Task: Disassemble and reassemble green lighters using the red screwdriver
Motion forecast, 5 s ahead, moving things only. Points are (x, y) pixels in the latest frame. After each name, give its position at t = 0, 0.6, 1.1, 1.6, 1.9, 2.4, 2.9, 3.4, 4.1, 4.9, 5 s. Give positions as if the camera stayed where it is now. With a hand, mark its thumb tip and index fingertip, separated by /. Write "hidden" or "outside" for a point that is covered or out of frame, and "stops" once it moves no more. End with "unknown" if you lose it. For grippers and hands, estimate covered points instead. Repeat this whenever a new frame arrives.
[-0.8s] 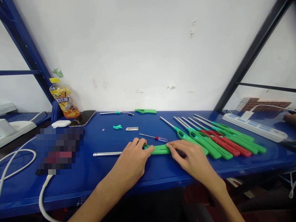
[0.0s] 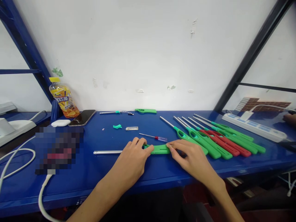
left hand: (145, 152)/(152, 150) (145, 152)/(152, 150) (145, 152)/(152, 150) (146, 152)/(153, 150) (146, 152)/(153, 149) (146, 152)/(153, 150) (148, 153)/(153, 150) (149, 153)/(155, 144) (148, 154)/(159, 147) stops

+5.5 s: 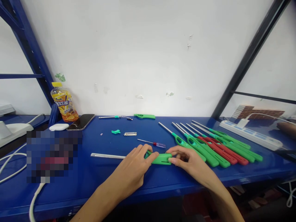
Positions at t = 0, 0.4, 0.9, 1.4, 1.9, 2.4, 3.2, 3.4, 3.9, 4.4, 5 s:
green utility lighter: (148, 158) (149, 158) (148, 158) (149, 158) (148, 158) (147, 157) (148, 157) (148, 157) (148, 156) (148, 157) (174, 143)
left hand: (147, 162)/(159, 156) (147, 163)/(160, 157) (144, 162)/(160, 157) (144, 162)/(159, 156) (145, 162)/(159, 156) (145, 162)/(159, 156) (144, 163)/(159, 156) (143, 163)/(159, 156) (146, 161)/(158, 156) (142, 162)/(158, 155) (159, 150)/(179, 146)
right hand: (168, 159)/(166, 155) (168, 158)/(168, 158) (168, 159)/(168, 157) (168, 162)/(167, 157) (168, 158)/(171, 155) (167, 159)/(171, 160) (168, 158)/(176, 163) (168, 158)/(176, 163) (175, 147)/(178, 151) (174, 147)/(176, 148) (230, 139)/(235, 140)

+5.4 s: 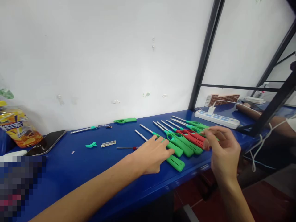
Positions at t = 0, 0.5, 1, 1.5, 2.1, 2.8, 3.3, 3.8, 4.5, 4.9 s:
green utility lighter: (166, 156) (161, 156) (161, 156) (161, 156) (161, 156) (161, 156) (163, 147) stops
green lighter cover half: (126, 120) (126, 120) (126, 120) (126, 120) (126, 120) (126, 120) (126, 120) (128, 120) (123, 144) (103, 174)
green lighter base half: (126, 121) (126, 121) (126, 121) (126, 121) (126, 121) (126, 121) (126, 121) (129, 121) (125, 147) (109, 178)
left hand: (160, 155)/(168, 153) (164, 142)/(167, 145) (168, 143)/(171, 146) (171, 145)/(174, 150) (178, 144)/(183, 148) (186, 145)/(185, 146) (182, 153)/(179, 142) (131, 122)/(130, 118) (121, 151)/(127, 141) (106, 186)/(113, 171)
right hand: (204, 130)/(209, 130) (200, 131)/(204, 131) (202, 132)/(205, 132) (200, 132)/(202, 133) (207, 131)/(209, 132) (208, 132)/(211, 133) (192, 139)/(191, 140) (155, 162)/(150, 167) (152, 163)/(149, 162) (142, 148)/(141, 148)

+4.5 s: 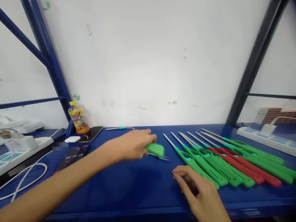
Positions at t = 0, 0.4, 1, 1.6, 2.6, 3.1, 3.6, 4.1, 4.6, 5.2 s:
green lighter cover half: (149, 148) (130, 171) (115, 160) (111, 160) stops
green lighter base half: (150, 152) (133, 177) (126, 178) (126, 178) (126, 178) (126, 179) (130, 183) (132, 183) (135, 181) (135, 183)
metal nozzle tube with teal collar and wires: (121, 128) (121, 128) (121, 128) (122, 129) (120, 148) (107, 155) (114, 170) (107, 181) (113, 182) (113, 184)
left hand: (146, 154)/(152, 146) (130, 184)/(137, 171) (116, 154)/(124, 154) (59, 166)/(79, 158) (114, 152)/(125, 142) (105, 157)/(114, 150) (114, 170)/(123, 170) (106, 182)/(116, 175) (108, 182)/(121, 178) (104, 184)/(123, 178)
right hand: (177, 177)/(174, 175) (167, 157)/(165, 157) (141, 135)/(142, 133) (122, 133)/(121, 129) (119, 158)/(119, 146) (140, 181)/(142, 170) (154, 176)/(153, 162) (148, 189)/(144, 182) (152, 184)/(147, 183) (152, 185)/(147, 188)

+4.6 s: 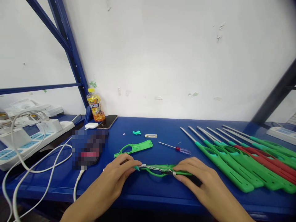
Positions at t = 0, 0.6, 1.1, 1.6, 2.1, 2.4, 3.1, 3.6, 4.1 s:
green lighter base half: (160, 170) (161, 171) (161, 172) (161, 174) (161, 174) (161, 174) (164, 174) (165, 174) (167, 174)
metal nozzle tube with teal collar and wires: (136, 168) (136, 170) (137, 171) (136, 172) (135, 172) (134, 170) (138, 171) (140, 171) (142, 171)
small teal trigger: (137, 133) (137, 133) (137, 133) (137, 133) (137, 133) (137, 133) (139, 132) (155, 168) (159, 175)
left hand: (133, 167)/(144, 165) (129, 169)/(146, 165) (125, 169)/(145, 166) (131, 169)/(146, 165) (132, 169)/(145, 165) (133, 167)/(143, 161) (137, 133)/(140, 131) (150, 160)/(156, 167) (152, 175)/(158, 179)
right hand: (176, 175)/(170, 172) (176, 175)/(171, 177) (177, 175)/(172, 178) (172, 179)/(169, 177) (174, 177)/(167, 178) (175, 176)/(168, 177) stops

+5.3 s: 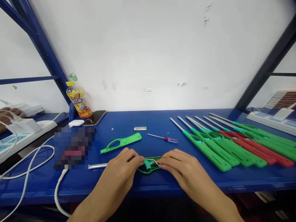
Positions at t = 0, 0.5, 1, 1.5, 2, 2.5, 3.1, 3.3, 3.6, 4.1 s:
right hand: (162, 164)/(155, 166) (163, 164)/(158, 169) (162, 164)/(161, 169) (162, 162)/(163, 169) (161, 161)/(162, 167) (163, 163)/(162, 169) (161, 164)/(159, 168) stops

